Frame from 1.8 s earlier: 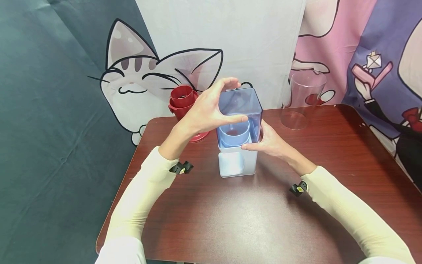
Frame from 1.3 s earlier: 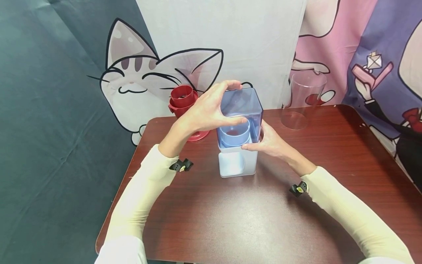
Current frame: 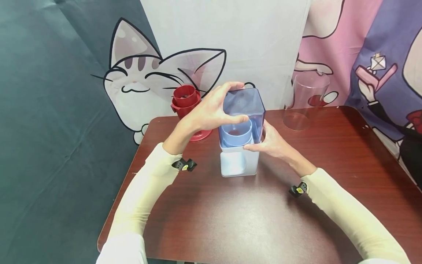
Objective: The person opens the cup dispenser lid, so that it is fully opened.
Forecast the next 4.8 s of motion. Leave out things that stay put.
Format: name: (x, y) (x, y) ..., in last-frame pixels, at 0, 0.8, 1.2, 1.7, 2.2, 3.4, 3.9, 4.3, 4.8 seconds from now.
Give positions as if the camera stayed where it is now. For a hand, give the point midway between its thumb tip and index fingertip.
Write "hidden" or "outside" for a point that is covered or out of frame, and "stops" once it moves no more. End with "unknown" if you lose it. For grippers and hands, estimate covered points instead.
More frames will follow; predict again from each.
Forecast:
translucent blue square lid: (242, 117) (241, 115) (240, 112) (241, 113) (241, 114) (240, 113) (240, 113) (237, 110) (223, 102)
left hand: (245, 101) (245, 101) (245, 97) (246, 98) (243, 94) (229, 99) (228, 100) (225, 97) (211, 88)

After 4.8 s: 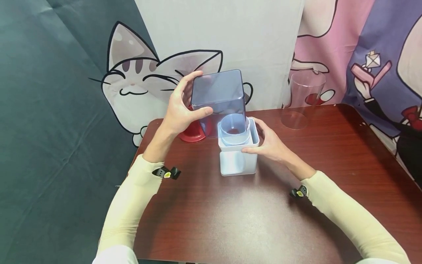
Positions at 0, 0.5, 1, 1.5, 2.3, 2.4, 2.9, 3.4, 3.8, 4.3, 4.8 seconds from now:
translucent blue square lid: (220, 102) (202, 105) (194, 115) (189, 128) (185, 142) (185, 143) (185, 146) (187, 148) (188, 147) (189, 144) (189, 143)
white cup dispenser base: (238, 147) (248, 143) (269, 135) (284, 130) (307, 130) (309, 130) (312, 130) (316, 129) (317, 128) stops
left hand: (207, 89) (189, 92) (182, 106) (176, 121) (174, 134) (174, 135) stops
right hand: (245, 135) (255, 131) (279, 123) (295, 118) (318, 116) (320, 116) (327, 116) (331, 115) (332, 114) (336, 113) (337, 114)

